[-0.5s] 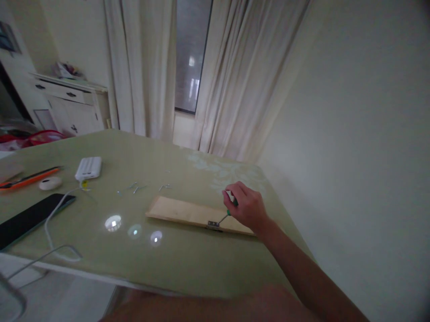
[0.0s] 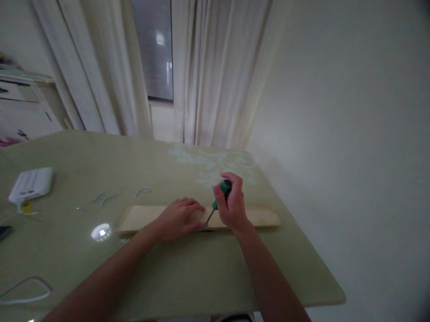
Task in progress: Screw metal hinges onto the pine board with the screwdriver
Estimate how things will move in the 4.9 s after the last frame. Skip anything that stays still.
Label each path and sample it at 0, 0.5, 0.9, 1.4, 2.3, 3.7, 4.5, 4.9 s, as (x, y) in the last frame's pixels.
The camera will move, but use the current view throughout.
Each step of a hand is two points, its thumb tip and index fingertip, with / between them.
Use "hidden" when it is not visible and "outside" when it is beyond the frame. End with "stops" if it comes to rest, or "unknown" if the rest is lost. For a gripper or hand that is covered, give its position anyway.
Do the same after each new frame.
green-handled screwdriver: (216, 204) (215, 199) (213, 201) (214, 200) (212, 199) (213, 198) stops
left hand: (203, 222)/(204, 210) (198, 232)/(207, 221) (198, 230)/(204, 223) stops
right hand: (215, 187)/(220, 175) (213, 195)/(219, 176) (210, 199)/(215, 177) (211, 199)/(218, 176) (209, 199)/(217, 175) (212, 198)/(218, 174) (207, 200)/(211, 186) (205, 200)/(210, 185)

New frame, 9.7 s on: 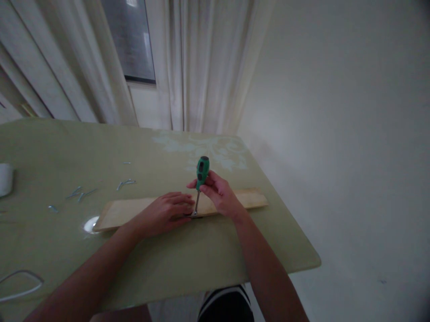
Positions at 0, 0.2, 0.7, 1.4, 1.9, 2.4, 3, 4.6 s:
left hand: (188, 218)/(195, 213) (188, 218)/(195, 214) (188, 218)/(195, 213) (188, 218)/(195, 213) (197, 211)/(197, 213) (197, 211)/(196, 213) (199, 217)/(197, 215) (195, 210)/(196, 213)
right hand: (199, 187)/(196, 179) (202, 184)/(197, 177) (193, 191)/(198, 179) (196, 191)/(195, 177) (196, 190)/(197, 180) (195, 189)/(197, 178) (196, 175)/(203, 175) (185, 181)/(199, 174)

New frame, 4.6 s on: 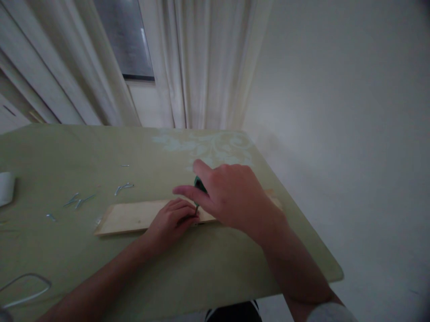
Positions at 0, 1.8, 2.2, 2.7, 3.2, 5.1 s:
green-handled screwdriver: (199, 188) (191, 198) (186, 204) (189, 201) (194, 195) (190, 203)
right hand: (178, 189)/(196, 179) (168, 204)/(188, 192) (174, 209)/(182, 195) (170, 206)/(183, 189) (177, 199)/(188, 186) (177, 204)/(186, 193)

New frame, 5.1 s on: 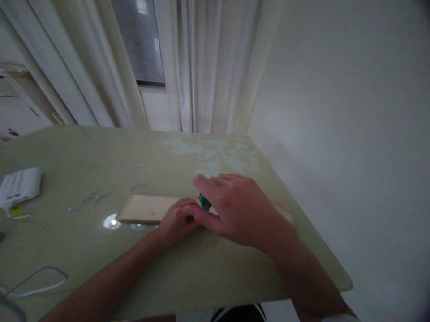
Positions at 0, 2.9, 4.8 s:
green-handled screwdriver: (204, 203) (198, 195) (203, 193)
right hand: (193, 203)/(199, 194) (194, 200)/(191, 189) (185, 196)/(198, 187)

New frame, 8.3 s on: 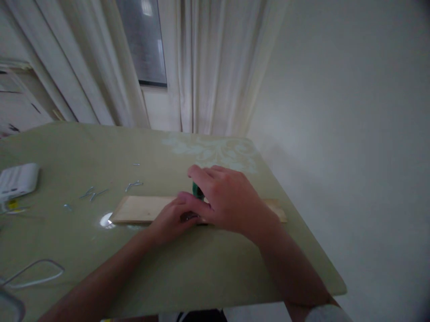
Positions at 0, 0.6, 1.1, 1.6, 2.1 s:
right hand: (182, 193)/(192, 182) (192, 186)/(199, 183) (190, 195)/(192, 188) (189, 191)/(198, 189) (201, 183)/(196, 179)

